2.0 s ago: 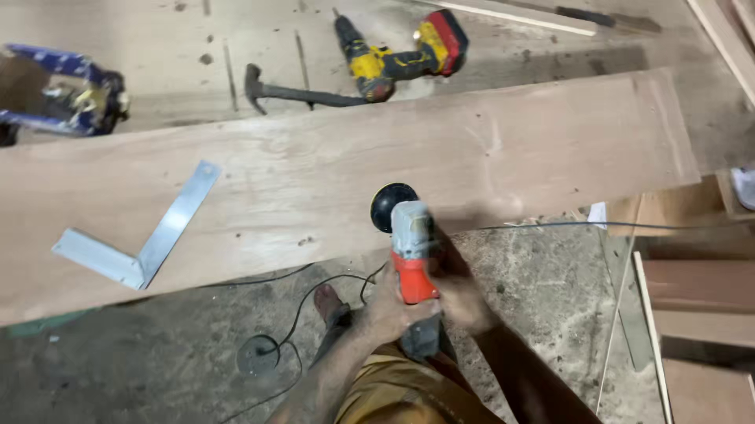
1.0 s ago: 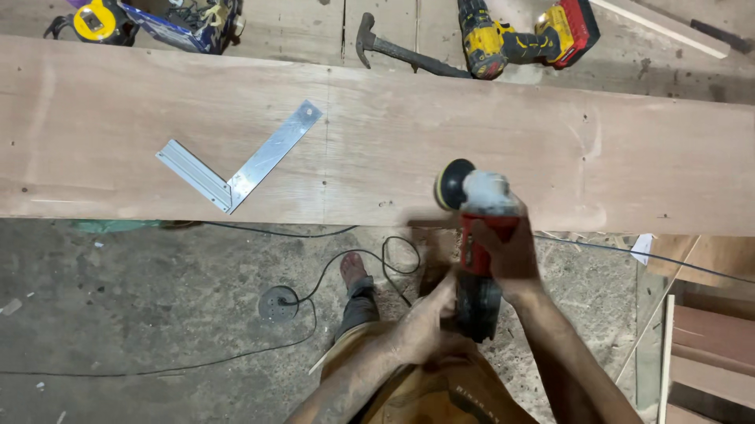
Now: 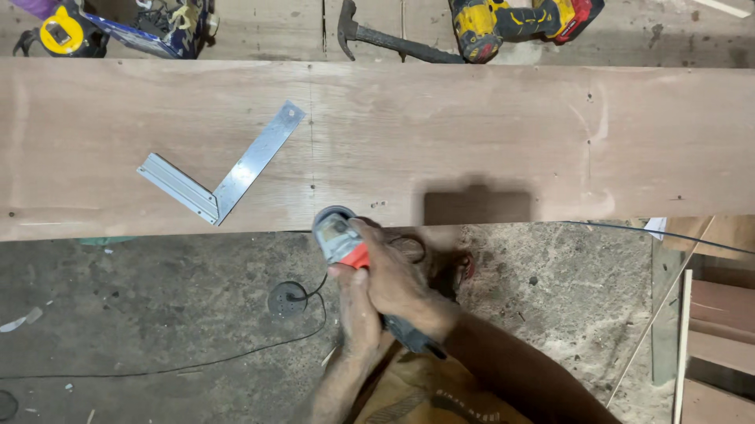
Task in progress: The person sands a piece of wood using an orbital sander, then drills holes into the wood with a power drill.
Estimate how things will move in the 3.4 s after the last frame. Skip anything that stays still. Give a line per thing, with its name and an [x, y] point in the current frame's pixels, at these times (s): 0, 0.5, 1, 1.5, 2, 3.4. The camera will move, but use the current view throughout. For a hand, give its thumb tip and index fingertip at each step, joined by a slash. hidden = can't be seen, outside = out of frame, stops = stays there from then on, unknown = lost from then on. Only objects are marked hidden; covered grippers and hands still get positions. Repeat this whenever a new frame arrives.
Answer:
red and grey power sander: [357, 258] [411, 252] [359, 250] [511, 240] [439, 198] [417, 166]
left hand: [397, 252]/[373, 247] [419, 256]/[397, 249] [362, 251]/[349, 244] [484, 360]/[472, 263] [416, 303]/[397, 242] [284, 256]/[285, 230]
right hand: [328, 280]/[346, 226] [355, 260]/[380, 214] [337, 265]/[356, 219] [507, 220]/[521, 212] [436, 174]/[429, 167] [426, 139]/[413, 143]

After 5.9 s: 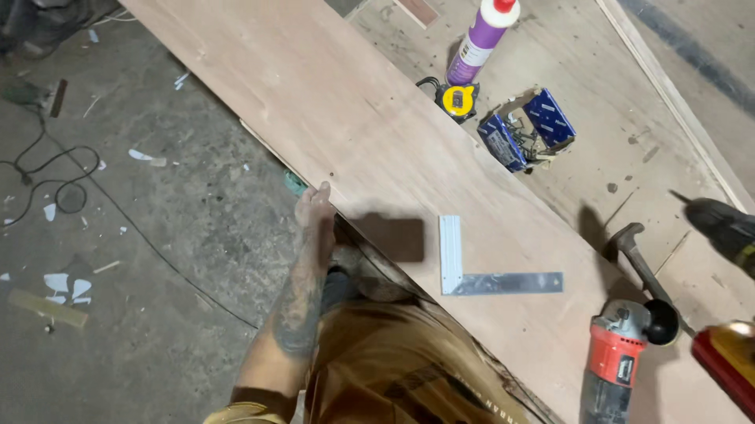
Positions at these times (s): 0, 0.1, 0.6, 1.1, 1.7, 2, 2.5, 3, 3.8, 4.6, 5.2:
yellow and black cordless drill: hidden [705, 282] [413, 229] [406, 215] [373, 187] [366, 183] [377, 184] [374, 179] [383, 167] [375, 167] [370, 167]
left hand: [325, 187]/[314, 191] [324, 186]/[318, 191] [332, 195]/[332, 191] [339, 200]/[337, 193] [343, 201]/[338, 199] [344, 202]/[341, 202] [342, 202]/[341, 199] [329, 202]/[301, 180] [337, 179]/[339, 174] [331, 181]/[346, 182] [329, 181]/[346, 182]

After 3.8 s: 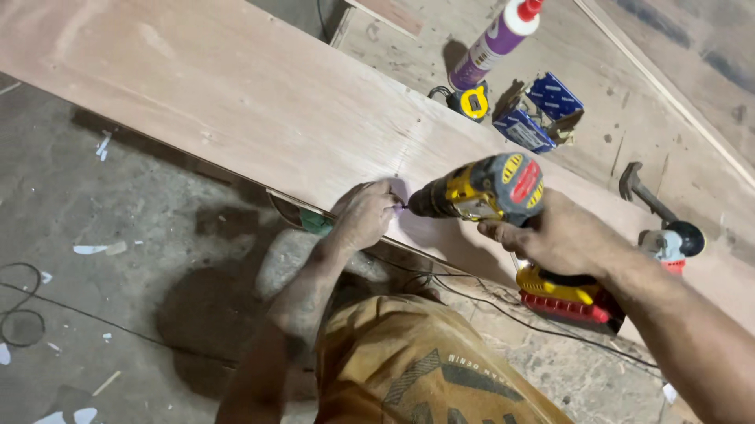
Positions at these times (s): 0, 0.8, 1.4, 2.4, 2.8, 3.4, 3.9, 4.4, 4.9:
yellow and black cordless drill: [495, 198] [475, 200] [468, 201] [470, 207] [472, 207] [474, 207] [474, 205] [474, 206] [469, 210]
left hand: [397, 211]/[395, 206] [391, 215]/[402, 211] [391, 217]/[406, 211] [388, 236]/[386, 231] [390, 221]/[387, 224] [389, 217]/[393, 217] [386, 218]/[397, 213] [388, 218]/[398, 211] [385, 212]/[396, 212]
right hand: [496, 234]/[496, 229] [470, 235]/[482, 242] [469, 237]/[481, 243] [465, 236]/[482, 246] [470, 240]/[486, 251] [471, 237]/[482, 243] [471, 238]/[483, 245] [471, 237]/[483, 245] [465, 245]/[474, 237]

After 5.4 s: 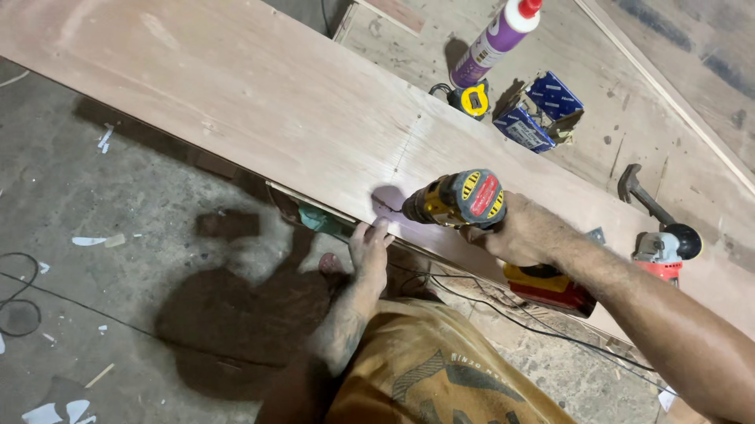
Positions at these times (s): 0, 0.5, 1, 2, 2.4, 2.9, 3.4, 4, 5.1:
yellow and black cordless drill: [467, 203] [461, 208] [460, 211] [459, 214] [459, 195] [456, 192] [447, 187] [440, 187] [450, 188]
left hand: [383, 224]/[368, 222] [383, 222]/[374, 221] [387, 223]/[378, 220] [386, 227]/[377, 222] [384, 223]/[370, 220] [391, 224]/[388, 220] [385, 218]/[377, 214] [379, 222]/[363, 207] [391, 217]/[394, 216]
right hand: [466, 238]/[472, 231] [462, 242]/[471, 231] [474, 243]/[469, 228] [487, 243]/[475, 220] [474, 222]/[453, 205] [484, 222]/[478, 208] [465, 225]/[462, 204] [444, 222]/[455, 195] [449, 224]/[457, 201]

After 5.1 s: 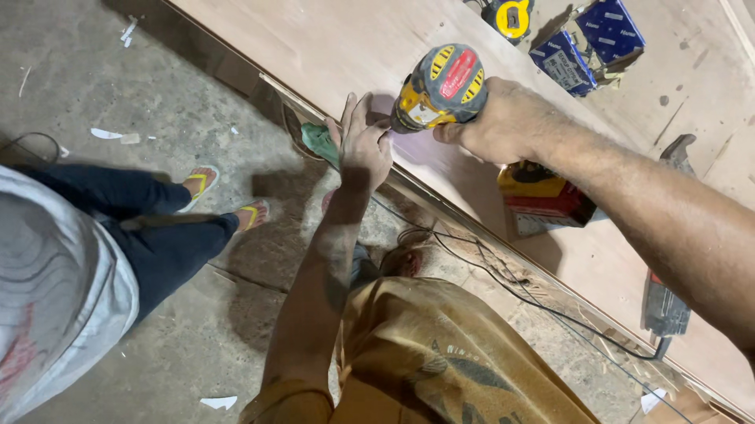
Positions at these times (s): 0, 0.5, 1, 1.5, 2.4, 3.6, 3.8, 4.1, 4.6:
yellow and black cordless drill: [446, 92] [448, 94] [454, 86] [450, 80] [448, 80] [475, 99] [473, 100] [471, 101] [464, 99]
left hand: [386, 138]/[391, 139] [391, 137]/[392, 133] [364, 111]/[373, 89] [385, 127]/[394, 106] [386, 125]/[396, 110] [381, 129]/[362, 131] stops
right hand: [434, 134]/[453, 114] [437, 137]/[467, 117] [451, 131]/[466, 127] [442, 123]/[442, 121] [450, 127]/[469, 120] [471, 125]/[479, 134] [466, 122]/[481, 131] [470, 126]/[491, 134] [472, 128]/[485, 138]

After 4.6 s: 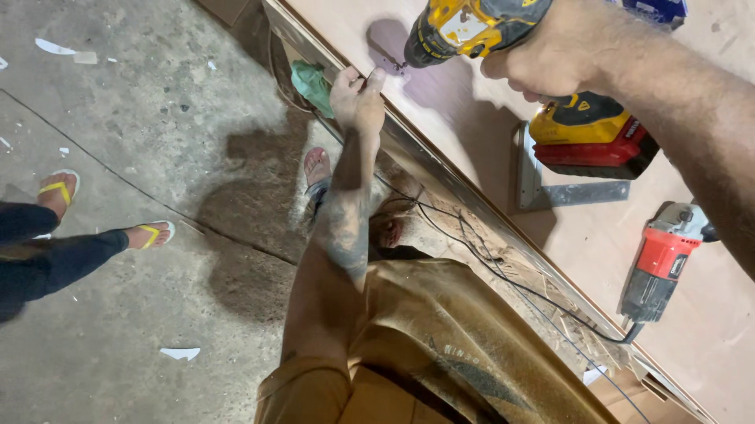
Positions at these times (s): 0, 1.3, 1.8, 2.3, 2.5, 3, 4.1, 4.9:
yellow and black cordless drill: [495, 29] [451, 22] [451, 21] [462, 3] [459, 4] outside [549, 107] [535, 163]
left hand: [379, 68]/[361, 66] [379, 79]/[370, 73] [425, 13]/outside outside outside outside [381, 51]/[364, 32] [375, 77]/[361, 83]
right hand: [499, 68]/[511, 83] [442, 72]/[471, 36] [449, 74]/[489, 44] [457, 60]/[486, 34] [457, 63]/[481, 43] [454, 59]/[489, 38] [536, 149]/[546, 114] [545, 175]/[544, 131]

